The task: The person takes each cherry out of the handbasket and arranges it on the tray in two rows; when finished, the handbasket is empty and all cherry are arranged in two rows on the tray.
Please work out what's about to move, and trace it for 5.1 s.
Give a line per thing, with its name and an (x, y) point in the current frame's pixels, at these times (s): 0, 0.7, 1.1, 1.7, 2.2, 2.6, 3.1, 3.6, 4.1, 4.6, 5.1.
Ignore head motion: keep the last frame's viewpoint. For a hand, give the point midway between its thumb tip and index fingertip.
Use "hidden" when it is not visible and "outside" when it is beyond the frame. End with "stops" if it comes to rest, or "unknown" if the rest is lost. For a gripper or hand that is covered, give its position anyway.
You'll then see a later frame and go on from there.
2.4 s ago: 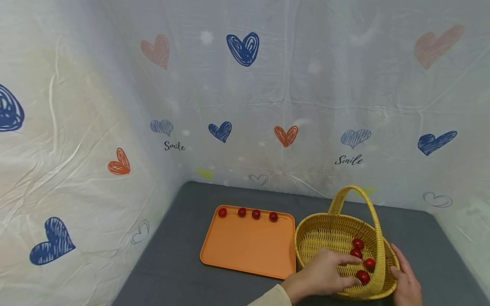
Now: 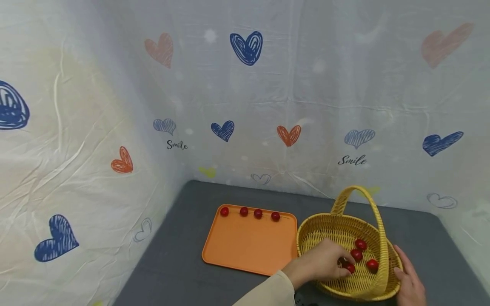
red cherry: (350, 269) (316, 263) (276, 253) (225, 238) (216, 238) (213, 239) stops
left hand: (353, 272) (321, 264) (280, 257) (229, 242) (219, 241) (217, 240) (229, 239) (265, 252) (305, 260) (338, 257) (361, 262)

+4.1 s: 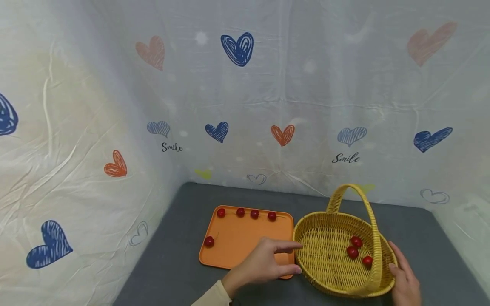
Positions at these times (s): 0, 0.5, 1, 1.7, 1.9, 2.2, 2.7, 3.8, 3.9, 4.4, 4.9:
red cherry: (352, 252) (352, 252) (352, 252) hidden hidden hidden hidden (328, 260) (321, 258) (266, 245) (235, 243)
left hand: (301, 258) (334, 255) (357, 259) (350, 263) (344, 259) (335, 253) (329, 261) (331, 261) (323, 259) (269, 249) (238, 245)

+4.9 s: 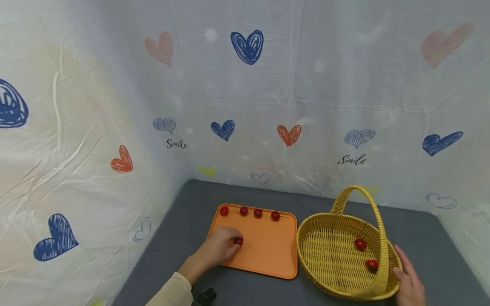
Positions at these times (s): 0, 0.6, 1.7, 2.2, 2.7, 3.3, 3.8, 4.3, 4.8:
red cherry: (372, 266) (372, 266) (372, 266) (372, 266) (372, 266) (371, 264) (364, 268) (357, 271) (350, 275)
left hand: (241, 244) (239, 243) (266, 240) (319, 250) (357, 262) (378, 273) unknown

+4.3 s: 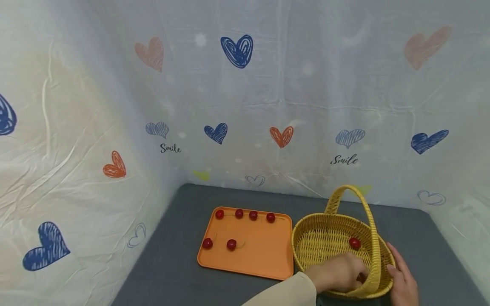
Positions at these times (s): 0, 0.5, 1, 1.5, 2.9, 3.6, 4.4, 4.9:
red cherry: (352, 270) (346, 274) (350, 269) (328, 260) (251, 248) stops
left hand: (361, 288) (349, 275) (354, 273) (333, 260) (255, 249) (255, 244) (303, 237) (342, 245)

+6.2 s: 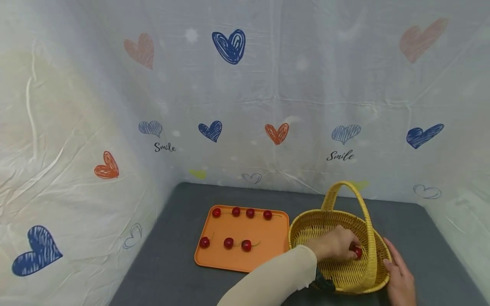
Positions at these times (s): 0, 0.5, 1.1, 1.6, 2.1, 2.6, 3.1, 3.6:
red cherry: (358, 252) (360, 271) (351, 264) (316, 250) (273, 241) (268, 246) (267, 247) (265, 241)
left hand: (359, 255) (363, 275) (355, 265) (319, 250) (278, 243) (271, 249) (269, 249) (266, 244)

